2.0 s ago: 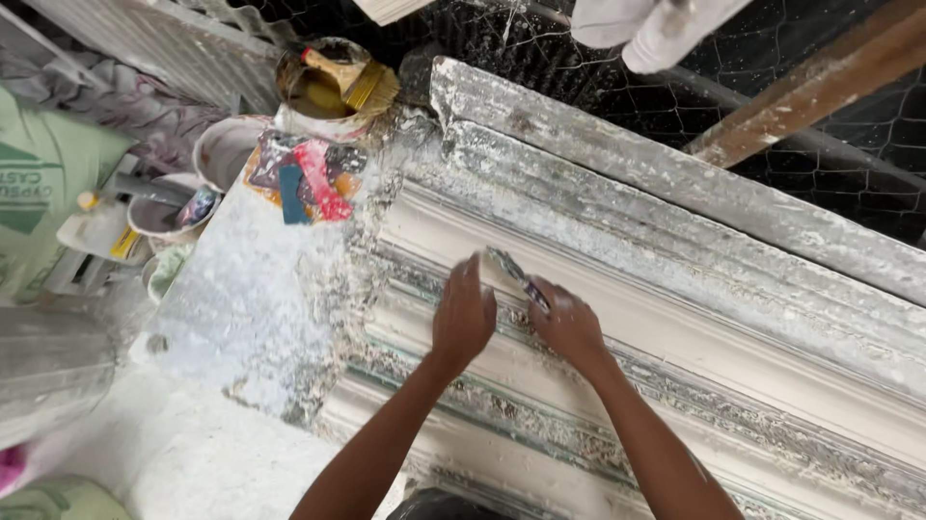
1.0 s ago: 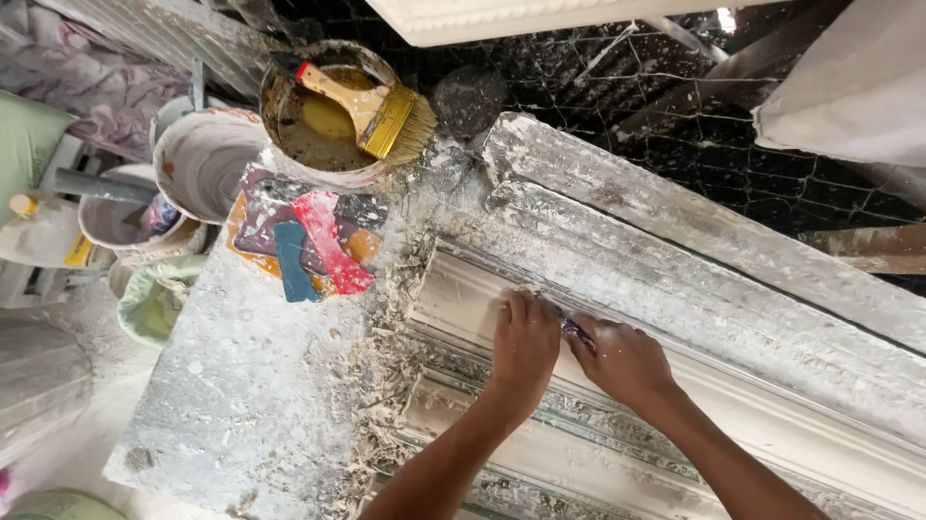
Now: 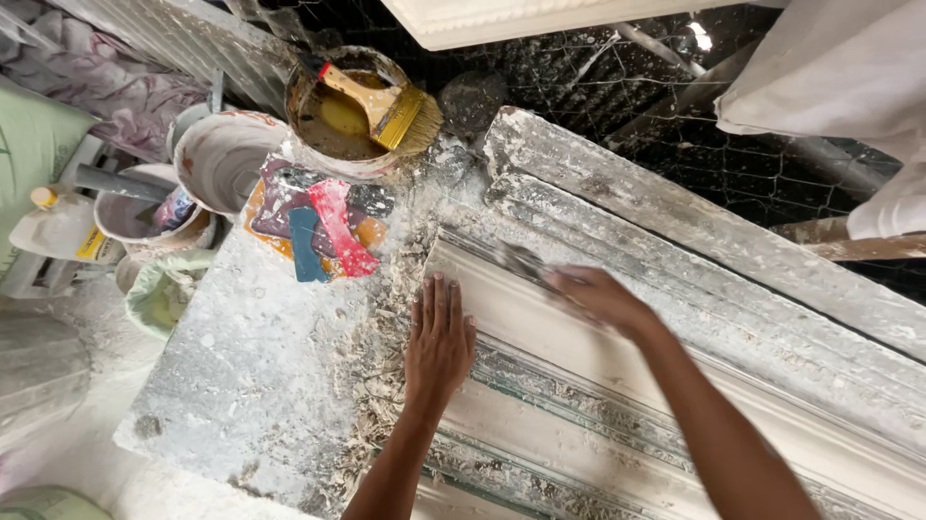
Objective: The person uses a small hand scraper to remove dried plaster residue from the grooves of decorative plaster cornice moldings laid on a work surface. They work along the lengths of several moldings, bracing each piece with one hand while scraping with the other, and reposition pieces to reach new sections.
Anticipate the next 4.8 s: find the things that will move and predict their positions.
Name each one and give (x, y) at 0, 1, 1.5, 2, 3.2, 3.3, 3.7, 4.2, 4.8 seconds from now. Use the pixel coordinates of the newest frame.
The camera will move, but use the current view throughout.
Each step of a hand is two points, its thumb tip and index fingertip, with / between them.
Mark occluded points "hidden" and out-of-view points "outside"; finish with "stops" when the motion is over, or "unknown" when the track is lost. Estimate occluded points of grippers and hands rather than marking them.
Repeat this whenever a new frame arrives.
small metal hand scraper with purple handle: (532, 269) (469, 240) (481, 242) hidden (603, 302) (542, 283) (649, 347) (545, 302) (550, 302)
left hand: (469, 318)/(451, 283) (474, 314)/(450, 276) (473, 313)/(448, 275) (465, 298)/(457, 270) (593, 306)/(601, 298) (521, 293)/(537, 273) (612, 342)/(627, 336) (516, 309)/(536, 292) (520, 298)/(542, 295)
right hand: (546, 277)/(542, 276) (472, 254)/(480, 243) (494, 255)/(499, 269) (477, 266)/(469, 270) (731, 464)/(755, 447) (729, 464)/(752, 448) (731, 474)/(753, 454) (718, 469)/(745, 460) (717, 474)/(744, 462)

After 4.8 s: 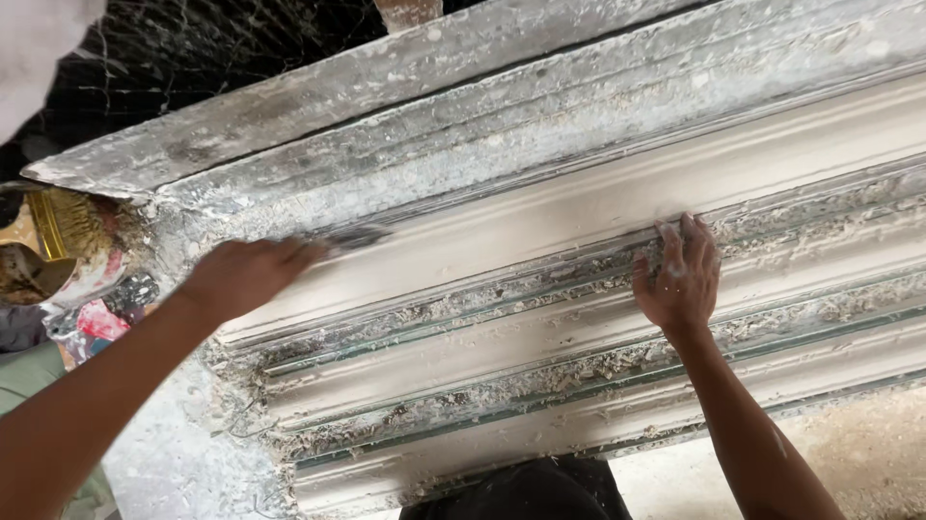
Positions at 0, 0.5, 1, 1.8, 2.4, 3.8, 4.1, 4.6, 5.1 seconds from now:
small metal hand scraper with purple handle: (344, 240) (642, 150) (373, 211) (428, 186) (474, 170) (597, 152) (656, 144) (656, 132) (547, 156)
left hand: (302, 265)/(334, 240) (629, 162)/(618, 171) (354, 234)/(352, 214) (412, 201)/(404, 183) (474, 178)/(460, 165) (548, 172)/(579, 153) (626, 158)/(650, 139) (616, 145)/(641, 133) (529, 175)/(525, 154)
right hand: (645, 254)/(665, 223) (654, 246)/(667, 217) (651, 248)/(664, 219) (633, 243)/(653, 214) (825, 181)/(851, 147) (821, 196)/(843, 157) (822, 191)/(846, 155) (837, 187)/(850, 152) (842, 186)/(856, 155)

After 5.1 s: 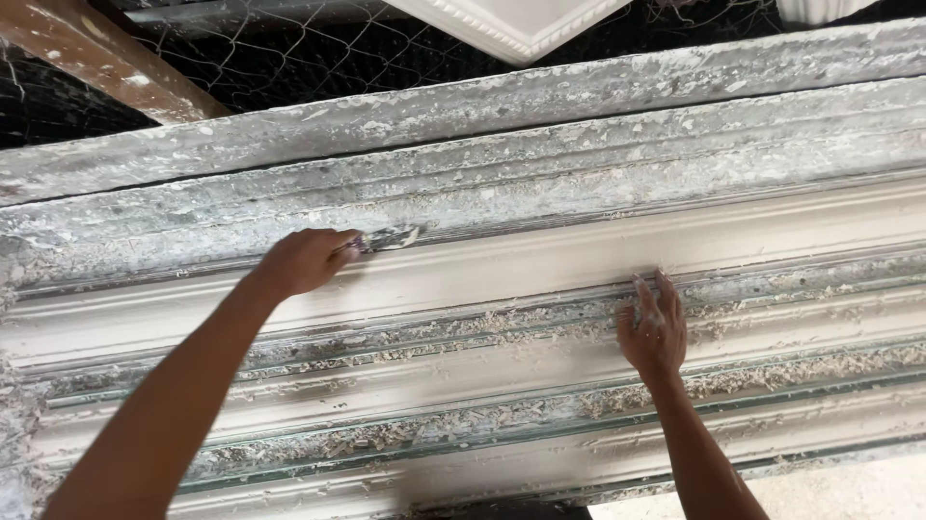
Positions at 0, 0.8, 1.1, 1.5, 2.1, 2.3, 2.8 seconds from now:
small metal hand scraper with purple handle: (376, 241) (590, 211) (478, 220) (683, 192) (591, 230) (697, 194) (526, 237)
left hand: (353, 255)/(360, 236) (578, 227)/(573, 217) (464, 229)/(462, 224) (667, 199)/(652, 197) (566, 235)/(579, 224) (665, 191)/(654, 196) (488, 246)/(520, 229)
right hand: (626, 303)/(638, 278) (630, 302)/(637, 272) (650, 311)/(656, 286) (786, 279)/(804, 252) (789, 278)/(804, 255) (795, 278)/(804, 253) (795, 284)/(808, 257)

